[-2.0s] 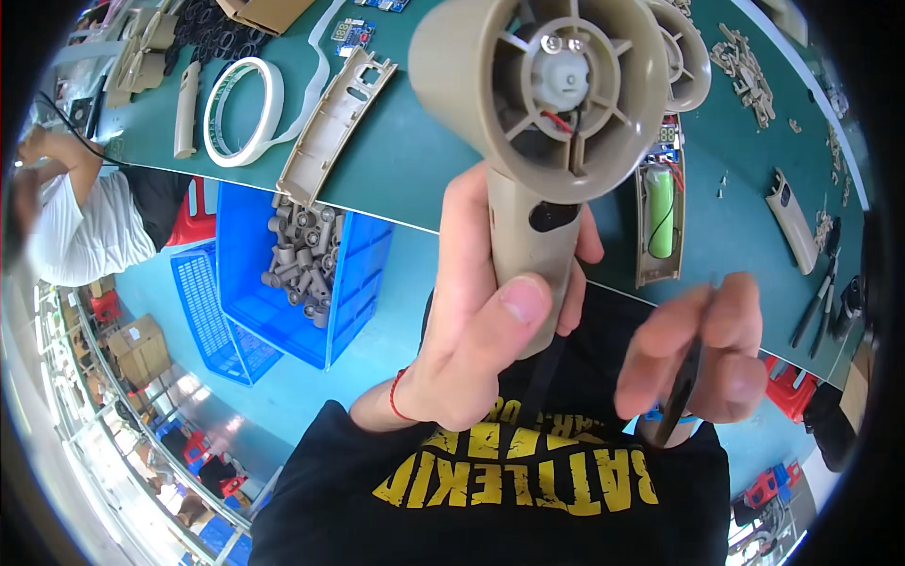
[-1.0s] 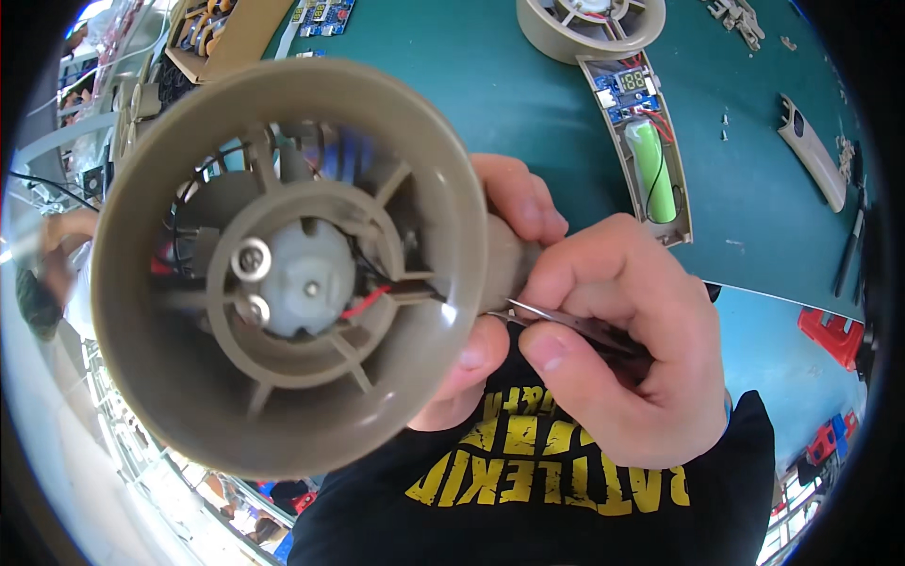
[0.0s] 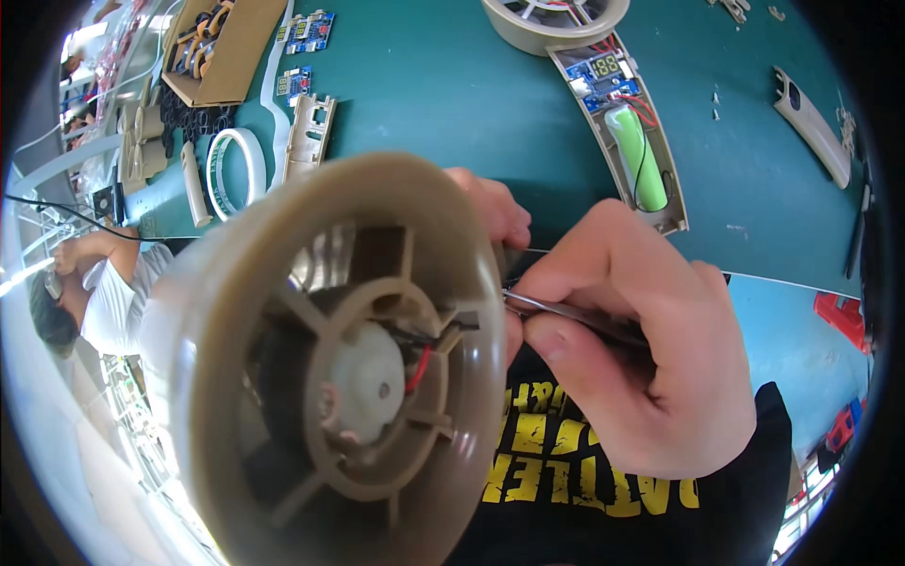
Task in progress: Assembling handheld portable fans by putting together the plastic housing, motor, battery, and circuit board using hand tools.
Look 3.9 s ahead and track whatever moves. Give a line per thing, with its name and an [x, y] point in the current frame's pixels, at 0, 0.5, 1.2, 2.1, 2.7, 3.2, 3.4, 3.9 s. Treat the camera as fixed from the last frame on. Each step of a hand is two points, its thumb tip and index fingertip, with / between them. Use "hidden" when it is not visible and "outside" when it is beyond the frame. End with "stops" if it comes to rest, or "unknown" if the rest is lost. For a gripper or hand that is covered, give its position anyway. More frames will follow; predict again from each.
beige handheld fan: [403, 318] [388, 288] [339, 251] [380, 196] [398, 104] [320, 29] [323, 46] [323, 46]
beige handheld fan with green battery: [600, 74] [600, 74] [600, 74] [600, 74] [600, 74] [600, 74] [600, 74] [607, 92]
metal tweezers: [580, 317] [574, 297] [594, 273] [796, 151] [782, 155] [750, 155] [766, 215] [804, 59]
left hand: [450, 323]/[299, 200] [541, 310]/[471, 169] [406, 426]/[312, 155] [359, 283]/[427, 116] [374, 129]/[463, 64] [337, 38]/[272, 8] [436, 98]/outside [552, 163]/[620, 109]
right hand: [570, 322]/[546, 304] [547, 310]/[540, 286] [573, 297]/[555, 252] [789, 160]/[785, 114] [786, 174]/[790, 140] [766, 161]/[775, 132] [790, 205]/[804, 173] unknown

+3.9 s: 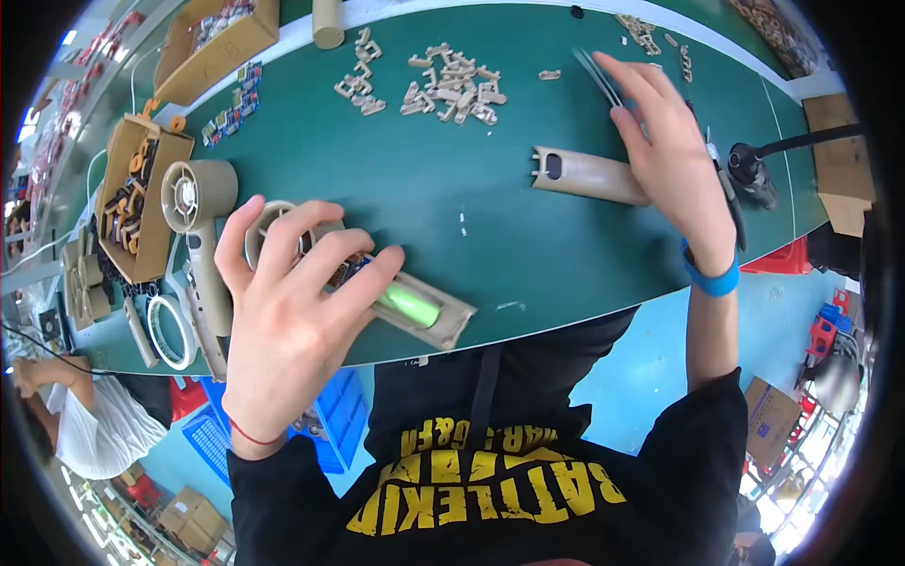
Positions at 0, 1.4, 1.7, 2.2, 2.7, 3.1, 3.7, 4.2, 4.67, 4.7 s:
beige handheld fan with green battery: [353, 272] [371, 293] [372, 293] [382, 284] [384, 294] [396, 290] [377, 318] [415, 328] stops
metal tweezers: [608, 91] [583, 78] [611, 102] [619, 121] [598, 116] stops
black-handled screwdriver: [691, 120] [691, 120] [691, 120] [691, 120] [691, 120] [691, 120] hidden hidden [501, 324] [503, 322]
left hand: [354, 307]/[382, 263] [389, 323]/[381, 268] [399, 329]/[384, 272] [388, 327]/[368, 265] [378, 333]/[367, 280] [385, 334]/[380, 280] [394, 346]/[386, 298] [427, 348]/[412, 308] [402, 356]/[402, 303] [404, 356]/[403, 303]
right hand: [624, 108]/[606, 69] [623, 100]/[607, 64] [633, 92]/[623, 58] [648, 91]/[645, 75] [620, 106]/[625, 88] [694, 180]/[700, 159] [704, 108]/[706, 73] [624, 258]/[613, 264] [531, 328]/[521, 309] [531, 328]/[519, 304]

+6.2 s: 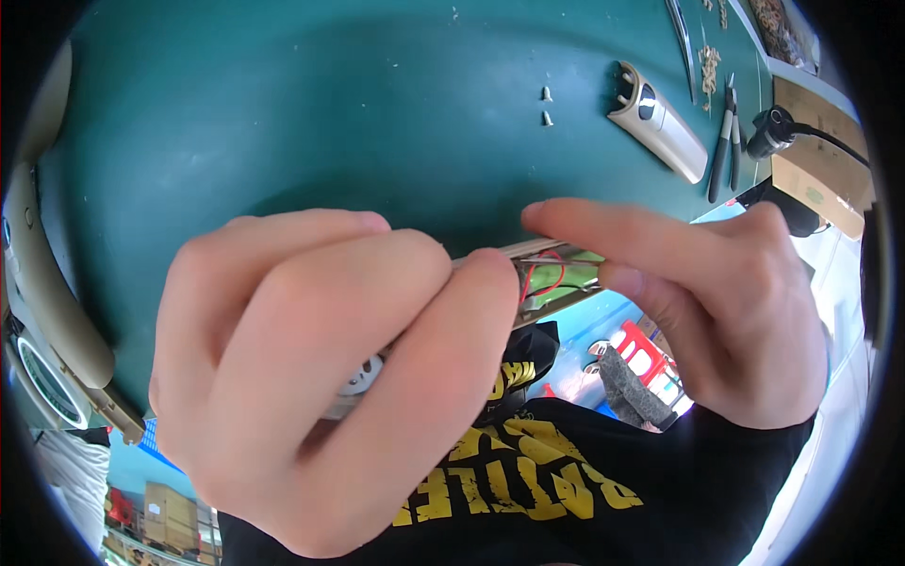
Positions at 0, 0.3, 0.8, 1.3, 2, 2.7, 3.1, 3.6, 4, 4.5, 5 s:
beige handheld fan with green battery: [515, 287] [505, 281] [488, 288] [484, 290] [490, 287] [476, 277] [466, 275] [470, 279] [476, 269] [537, 288] [521, 246]
left hand: [434, 333]/[471, 272] [449, 333]/[472, 294] [446, 317]/[455, 299] [445, 319]/[451, 306] [459, 323]/[457, 311] [428, 305]/[441, 299] [442, 301]/[422, 288] [447, 307]/[439, 284] [453, 301]/[454, 268] [503, 291]/[499, 286] [501, 279]/[492, 269]
right hand: [635, 257]/[574, 233] [635, 241]/[588, 227] [623, 248]/[583, 234] [613, 251]/[570, 243] [612, 248]/[587, 250] [630, 249]/[600, 252] [614, 293]/[612, 290] [602, 301]/[589, 300] [614, 293]/[593, 286] [623, 272]/[592, 245] [580, 240]/[598, 188]

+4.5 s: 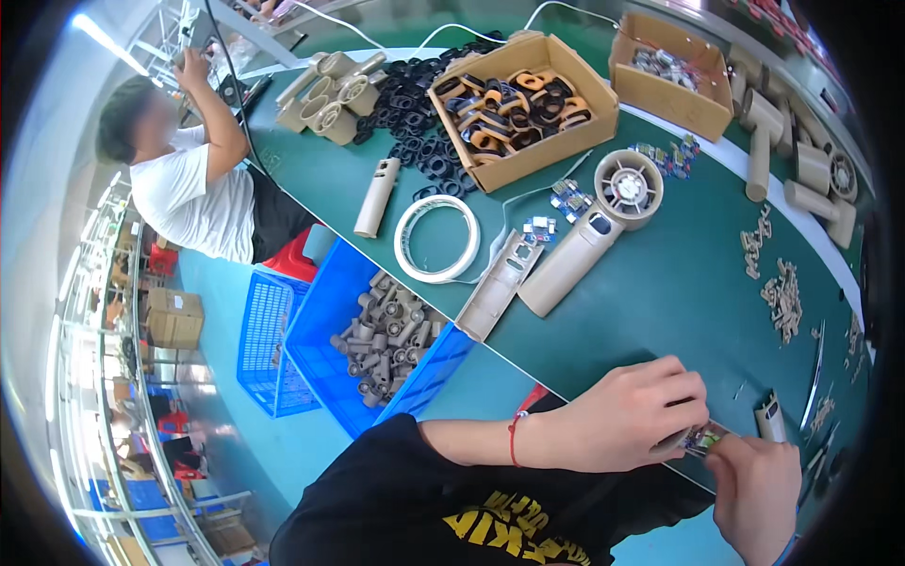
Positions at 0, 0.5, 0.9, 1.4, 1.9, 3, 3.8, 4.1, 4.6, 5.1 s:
beige handheld fan with green battery: [693, 440] [694, 427] [693, 428] [689, 412] [679, 415] [675, 418] [677, 424] [677, 423] [674, 423] [669, 411]
beige handle cover with display window: [771, 422] hidden hidden hidden hidden [774, 419] [809, 423] [792, 446] [767, 455] [758, 447]
left hand: [674, 443]/[689, 422] [679, 436]/[691, 414] [680, 438]/[695, 413] [676, 429]/[693, 406] [670, 430]/[682, 407] [652, 434]/[684, 400] [651, 447]/[690, 397] [652, 444]/[688, 401] [650, 446]/[682, 402] [643, 422]/[677, 385]
right hand: [722, 461]/[716, 444] [712, 443]/[731, 426] [705, 449]/[720, 430] [700, 434]/[714, 420] [694, 434]/[706, 418] [768, 444]/[790, 411] [825, 438]/[800, 400] [802, 464]/[792, 420] [776, 434]/[761, 418] [765, 416]/[749, 400]

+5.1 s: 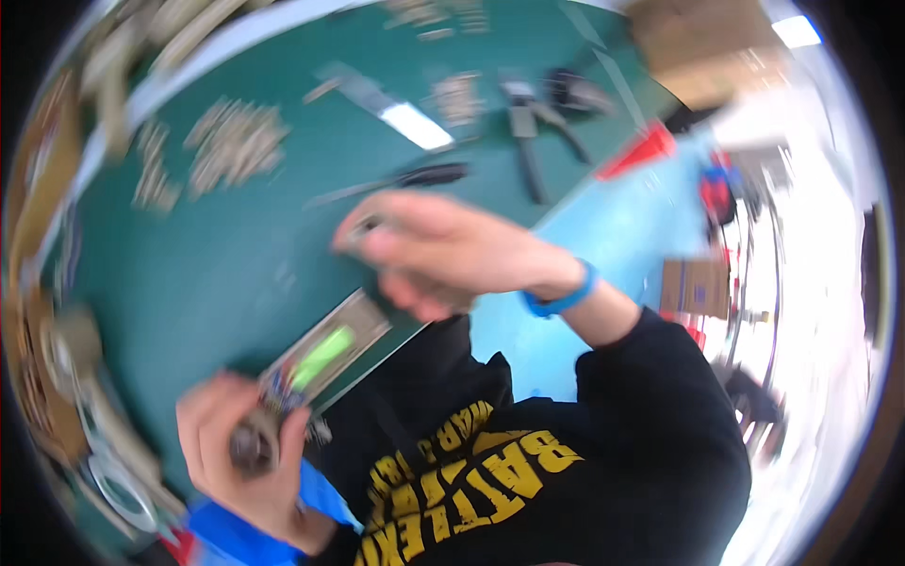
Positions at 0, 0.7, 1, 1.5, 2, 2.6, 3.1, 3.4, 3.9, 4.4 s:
beige handheld fan with green battery: [286, 388] [255, 335] [280, 372] [288, 399] [296, 401] [304, 403] [303, 423] [319, 424] [326, 423] [262, 462]
beige handle cover with display window: [403, 262] [346, 236] [401, 250] [333, 366] [321, 385] [352, 362] [353, 414] [364, 421] [366, 417] [314, 468]
left hand: [294, 413]/[246, 393] [261, 361]/[218, 348] [290, 393]/[253, 377] [311, 413]/[249, 383] [334, 416]/[250, 382] [320, 419]/[261, 396] [345, 431]/[227, 417] [357, 442]/[266, 438] [370, 447]/[280, 414] [311, 471]/[267, 399]
right hand: [363, 242]/[341, 245] [315, 221]/[306, 222] [375, 237]/[343, 234] [360, 387]/[287, 362] [340, 400]/[279, 381] [380, 377]/[346, 342] [382, 429]/[339, 386] [383, 433]/[368, 395] [381, 428]/[384, 391] [366, 423]/[359, 408]

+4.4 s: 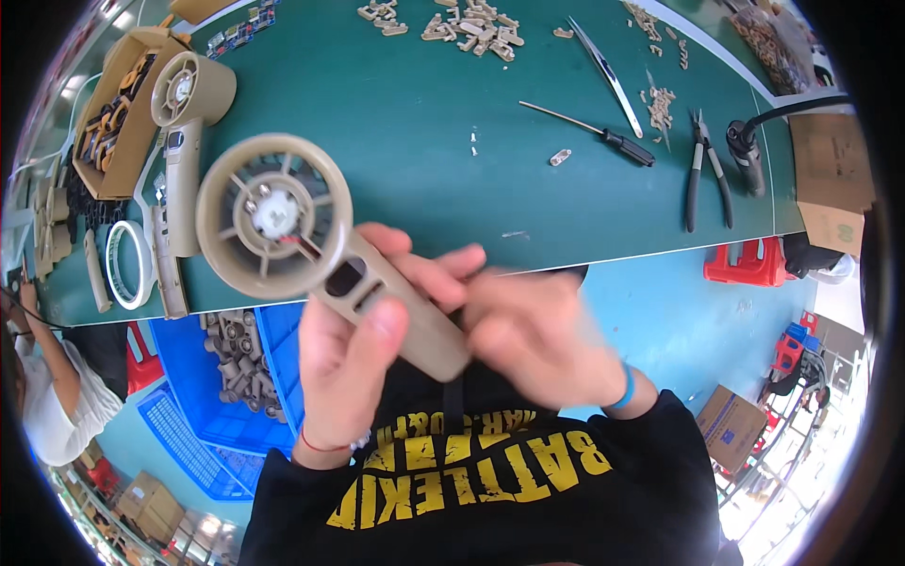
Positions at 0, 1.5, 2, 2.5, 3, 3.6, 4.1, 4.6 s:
beige handheld fan with green battery: [341, 275] [407, 196] [411, 196] [405, 203] [395, 219] [392, 225] [388, 222] [396, 224]
beige handle cover with display window: [393, 317] [421, 254] [426, 254] [412, 262] [400, 272] [396, 275] [393, 278] [403, 279]
small beige button piece: [560, 157] [436, 218] [420, 227] [414, 236] [406, 248] [396, 262] stops
left hand: [397, 312]/[394, 221] [439, 267]/[416, 155] [448, 291]/[429, 170] [430, 270]/[429, 170] [398, 249]/[423, 170] [419, 287]/[406, 171] [377, 248]/[427, 183] [411, 279]/[420, 179]
right hand: [474, 311]/[464, 302] [467, 232]/[429, 216] [467, 237]/[431, 221] [461, 255]/[431, 241] [433, 267]/[428, 222] [419, 255]/[420, 209] [437, 248]/[427, 215] [420, 252]/[430, 215]

